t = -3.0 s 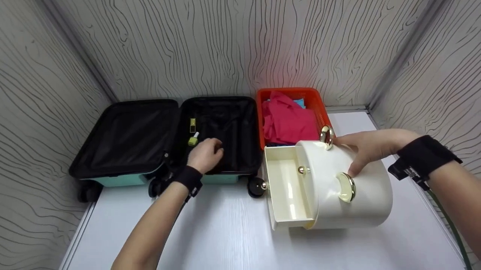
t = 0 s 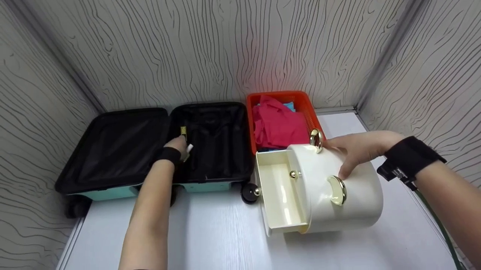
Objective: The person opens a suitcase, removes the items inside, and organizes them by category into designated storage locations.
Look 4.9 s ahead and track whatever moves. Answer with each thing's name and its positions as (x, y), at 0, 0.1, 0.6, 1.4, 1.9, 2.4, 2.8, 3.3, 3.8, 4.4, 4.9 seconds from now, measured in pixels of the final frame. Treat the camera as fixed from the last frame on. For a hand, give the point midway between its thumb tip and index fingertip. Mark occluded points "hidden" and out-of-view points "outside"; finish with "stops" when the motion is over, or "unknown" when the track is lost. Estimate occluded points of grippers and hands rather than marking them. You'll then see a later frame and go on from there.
yellow nail polish bottle: (187, 151) (193, 146) (244, 141) (279, 196) (280, 199) (281, 199) (279, 199) (279, 199) (279, 199) (279, 199) hidden
cream flat-bottomed drawer with gold knob: (280, 191) (280, 191) (280, 191) (280, 191) (280, 191) (280, 191) (280, 191) (280, 191) (281, 192) (289, 191) (294, 190)
left hand: (193, 156) (199, 153) (247, 148) (282, 197) (281, 199) (280, 196) (274, 179) (259, 195) (264, 199) (283, 197) (295, 197)

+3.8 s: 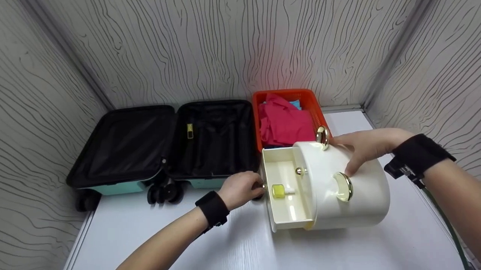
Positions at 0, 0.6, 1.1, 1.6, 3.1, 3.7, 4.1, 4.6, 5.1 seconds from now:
cream flat-bottomed drawer with gold knob: (286, 188) (295, 187) (300, 186) stops
cream curved drawer with gold knob: hidden hidden (298, 199) (298, 199) (286, 195) stops
left hand: (270, 195) (288, 193) (300, 194) (297, 200) (275, 203) (270, 203) (249, 165) (211, 144) (206, 152)

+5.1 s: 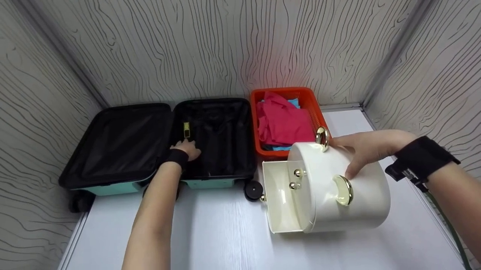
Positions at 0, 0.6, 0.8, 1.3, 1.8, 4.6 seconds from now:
left hand: (203, 151) (202, 142) (203, 144) (201, 146) (204, 142) unknown

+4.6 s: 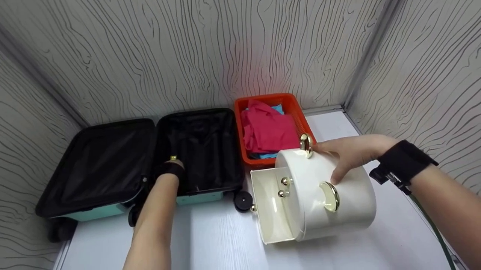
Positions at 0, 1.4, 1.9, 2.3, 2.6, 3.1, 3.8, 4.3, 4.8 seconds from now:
black and gold lipstick: hidden hidden (251, 178) (269, 212) (265, 217) (272, 212) (272, 212) hidden hidden
cream curved drawer with gold knob: (271, 206) (271, 206) (271, 206) (271, 206) (271, 206) (271, 206) (280, 205) (288, 208) (293, 211)
right hand: (323, 172) (322, 172) (322, 171) (322, 171) (323, 171) (323, 172) (323, 172) (320, 167) (329, 157)

